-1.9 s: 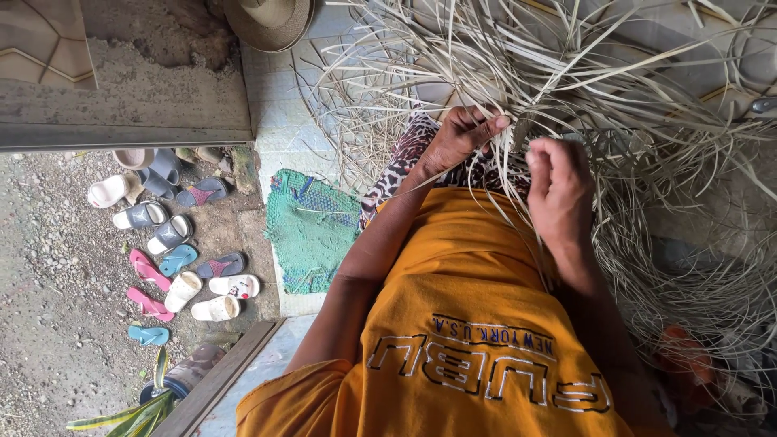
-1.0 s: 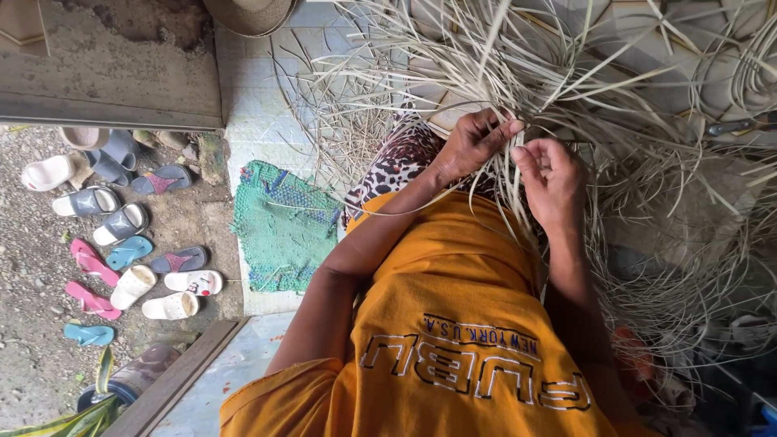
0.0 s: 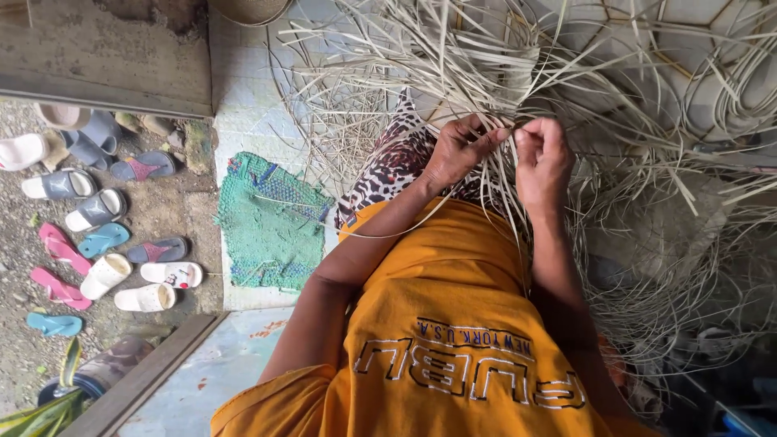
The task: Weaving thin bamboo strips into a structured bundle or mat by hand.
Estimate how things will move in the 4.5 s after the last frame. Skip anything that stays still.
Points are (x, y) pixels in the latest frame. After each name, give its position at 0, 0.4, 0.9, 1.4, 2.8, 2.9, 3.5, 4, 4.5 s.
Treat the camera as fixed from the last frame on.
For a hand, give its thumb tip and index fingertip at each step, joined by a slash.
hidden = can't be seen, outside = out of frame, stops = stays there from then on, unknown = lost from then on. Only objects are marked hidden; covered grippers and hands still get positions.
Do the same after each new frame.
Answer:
partly woven bundle of pale bamboo strips: (507, 97) (506, 92) (471, 88) (491, 84) (492, 88) (495, 87) (483, 84) (482, 85) (480, 91)
left hand: (504, 135)/(488, 147) (504, 145)/(494, 155) (502, 138)/(499, 153) (505, 111)/(488, 138) (504, 129)/(499, 128) (506, 117)/(500, 125) (494, 113)/(478, 135) (489, 119)/(488, 116) (484, 130)/(488, 118)
right hand: (526, 132)/(527, 128) (520, 103)/(522, 102) (460, 63)/(468, 39) (446, 172)/(462, 148) (511, 117)/(510, 107) (513, 111)/(512, 107) (516, 103)/(517, 107) (434, 161)/(434, 158) (472, 153)/(498, 183)

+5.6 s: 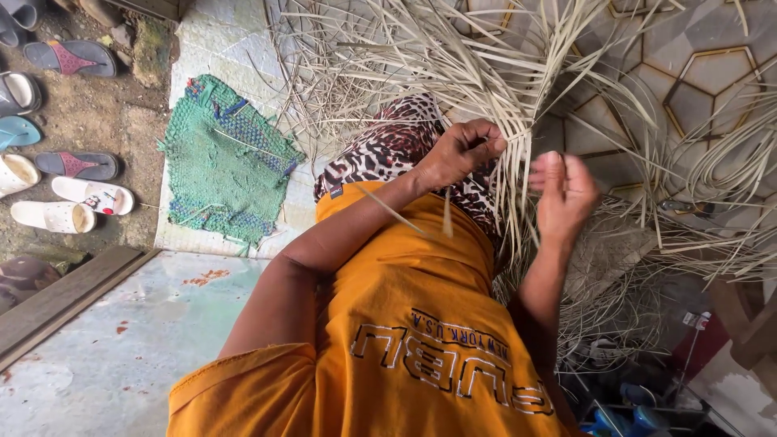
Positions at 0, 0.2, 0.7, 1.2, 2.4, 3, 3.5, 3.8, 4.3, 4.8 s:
left hand: (503, 138)/(508, 141) (505, 141)/(507, 146) (501, 141)/(507, 139) (508, 149)/(513, 152) (508, 137)/(518, 134) (514, 138)/(523, 138) (519, 150)/(525, 144) (511, 140)/(519, 144) (520, 154)/(524, 152) (512, 145)/(513, 149)
right hand: (552, 160)/(538, 161) (536, 158)/(540, 135) (539, 129)/(537, 127) (534, 149)/(526, 145) (519, 156)/(534, 150) (517, 145)/(516, 147) (523, 140)/(527, 134) (521, 155)/(522, 154) (519, 146)/(530, 142) (525, 152)/(520, 151)

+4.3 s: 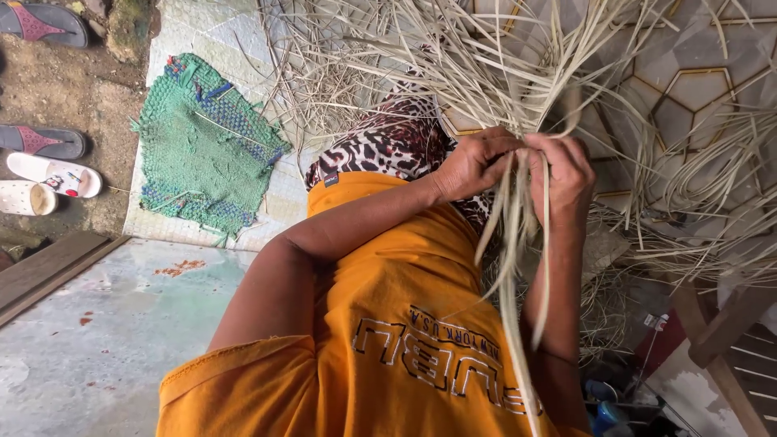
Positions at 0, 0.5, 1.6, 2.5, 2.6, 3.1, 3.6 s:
left hand: (521, 155)/(525, 153) (513, 146)/(512, 150) (507, 154)/(517, 159) (512, 150)/(511, 162) (508, 149)/(511, 159) (524, 151)/(513, 166) (524, 146)/(514, 156)
right hand: (521, 147)/(531, 143) (525, 153)/(520, 152) (517, 138)/(520, 135) (537, 123)/(537, 125) (545, 129)/(546, 132) (521, 136)/(526, 138) (539, 169)/(521, 166)

